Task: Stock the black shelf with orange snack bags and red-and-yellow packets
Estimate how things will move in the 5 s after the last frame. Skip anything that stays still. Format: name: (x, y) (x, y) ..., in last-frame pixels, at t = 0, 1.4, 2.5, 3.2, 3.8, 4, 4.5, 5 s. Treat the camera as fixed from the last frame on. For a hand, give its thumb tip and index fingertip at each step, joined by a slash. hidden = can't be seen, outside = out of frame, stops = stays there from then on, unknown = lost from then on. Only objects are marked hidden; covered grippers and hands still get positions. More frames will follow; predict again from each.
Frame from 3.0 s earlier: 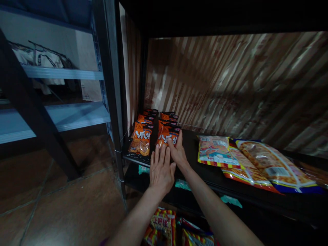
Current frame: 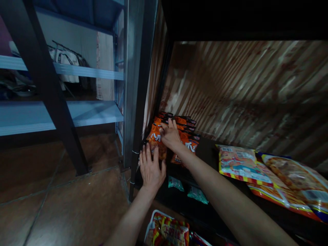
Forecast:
red-and-yellow prawn cracker packet: (240, 164) (240, 164) (240, 164) (240, 164) (280, 163) (294, 205) outside outside
left hand: (161, 160)/(157, 147) (161, 159)/(157, 144) (163, 159)/(157, 145) (203, 200)/(219, 193) (233, 207)/(227, 183) (244, 205)/(227, 181) (264, 236)/(264, 228) (272, 220)/(259, 213)
right hand: (161, 128)/(160, 123) (151, 119)/(154, 117) (165, 110)/(165, 108) (244, 179)/(242, 162) (310, 179)/(298, 173) outside outside (327, 239)/(295, 219)

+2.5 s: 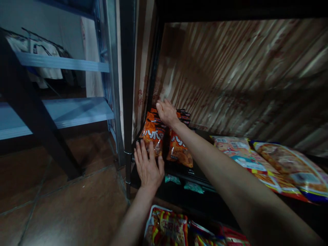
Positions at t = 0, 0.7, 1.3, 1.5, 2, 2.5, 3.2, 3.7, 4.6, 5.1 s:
red-and-yellow prawn cracker packet: (237, 152) (234, 154) (272, 151) (286, 192) outside outside outside outside (253, 200) (266, 190)
left hand: (158, 157)/(151, 142) (203, 199)/(220, 191) (233, 201)/(226, 177) (245, 201)/(226, 175) (270, 235)/(266, 222) (276, 216)/(260, 207) (275, 206)/(254, 204) (276, 217)/(262, 210) (255, 199)/(234, 184) (261, 215)/(238, 182)
right hand: (158, 104)/(158, 102) (239, 169)/(237, 152) (310, 167)/(296, 161) outside outside outside/(295, 209) (325, 223)/(317, 227) (316, 213)/(310, 214) (295, 231)/(267, 195) (296, 217)/(278, 195)

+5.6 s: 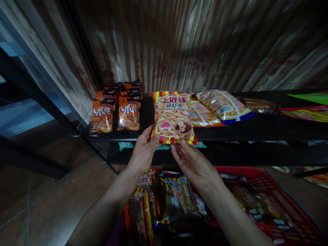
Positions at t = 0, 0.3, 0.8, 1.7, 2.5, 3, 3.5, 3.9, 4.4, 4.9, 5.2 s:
red-and-yellow prawn cracker packet: (173, 118) (174, 121) (172, 126) (174, 137) (184, 147) (181, 143) (194, 140) (171, 134) (156, 136) (159, 136) (160, 135)
left hand: (163, 134)/(160, 124) (168, 138)/(156, 124) (162, 132)/(159, 127) (149, 122)/(148, 120) (160, 131)/(158, 130) (155, 126)/(154, 127) (156, 128)/(150, 129) (143, 121)/(158, 121) (139, 119)/(144, 119) (134, 119)/(143, 117) (134, 118)/(141, 117)
right hand: (179, 139)/(180, 138) (172, 142)/(177, 143) (171, 145)/(173, 141) (208, 139)/(206, 131) (222, 139)/(219, 137) (214, 136)/(206, 125) (220, 146)/(213, 131) (183, 167)/(167, 161) (162, 179)/(160, 157) (177, 147)/(177, 147) (177, 150)/(178, 150)

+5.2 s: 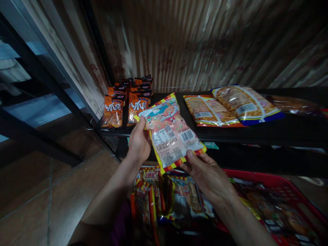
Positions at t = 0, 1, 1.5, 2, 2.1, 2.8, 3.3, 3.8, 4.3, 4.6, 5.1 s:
red-and-yellow prawn cracker packet: (170, 133) (179, 134) (191, 149) (188, 151) (188, 151) (186, 151) (186, 151) (184, 149) (178, 140) (179, 140) (186, 136)
left hand: (144, 115)/(151, 114) (172, 131)/(166, 118) (184, 147)/(180, 129) (180, 141)/(181, 132) (178, 139)/(179, 132) (179, 137)/(178, 135) (181, 143)/(180, 136) (178, 141)/(177, 136) (170, 131)/(169, 129) (170, 131)/(171, 128) (178, 141)/(177, 133)
right hand: (187, 150)/(188, 149) (209, 136)/(199, 132) (217, 134)/(212, 135) (213, 134)/(210, 135) (210, 134)/(207, 136) (210, 133)/(208, 135) (210, 131)/(210, 135) (210, 131)/(204, 133) (196, 138)/(192, 129) (195, 138)/(193, 131) (200, 135)/(199, 131)

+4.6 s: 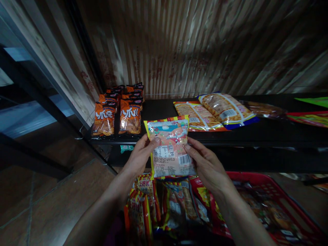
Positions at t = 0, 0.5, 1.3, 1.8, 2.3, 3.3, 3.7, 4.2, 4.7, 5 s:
red-and-yellow prawn cracker packet: (170, 147) (176, 143) (180, 140) (185, 139) (182, 134) (176, 127) (174, 118) (167, 106) (160, 96) (158, 96)
left hand: (161, 138)/(162, 135) (168, 148)/(168, 140) (175, 157)/(173, 133) (172, 157)/(176, 136) (167, 148)/(164, 138) (159, 148)/(158, 133) (160, 146)/(156, 129) (160, 129)/(154, 115) (165, 117)/(159, 106) (164, 114)/(157, 105)
right hand: (184, 145)/(182, 137) (188, 141)/(188, 137) (188, 168)/(191, 129) (197, 155)/(193, 147) (195, 143)/(187, 138) (185, 139)/(194, 127) (183, 129)/(190, 119) (172, 112)/(176, 103) (167, 103)/(168, 94) (165, 103)/(165, 97)

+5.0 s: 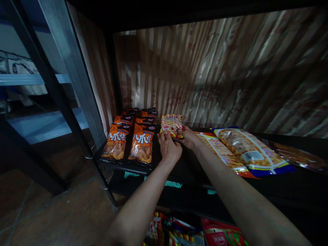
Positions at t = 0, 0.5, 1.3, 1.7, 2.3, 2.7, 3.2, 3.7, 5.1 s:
orange snack bag: (142, 143) (142, 143) (142, 143) (142, 143) (142, 143) (142, 142) (141, 140) (141, 138) (139, 137)
left hand: (176, 144)/(170, 133) (177, 147)/(171, 136) (175, 146)/(168, 136) (175, 146)/(169, 137) (173, 160)/(175, 147) (147, 166)/(142, 147) (145, 158)/(140, 144) (147, 155)/(139, 139) (145, 153)/(138, 137)
right hand: (177, 132)/(178, 125) (174, 130)/(173, 125) (175, 130)/(177, 127) (176, 130)/(178, 128) (175, 126)/(173, 121) (153, 131)/(157, 125) (152, 125)/(155, 121) (141, 121)/(144, 115) (146, 111)/(147, 116)

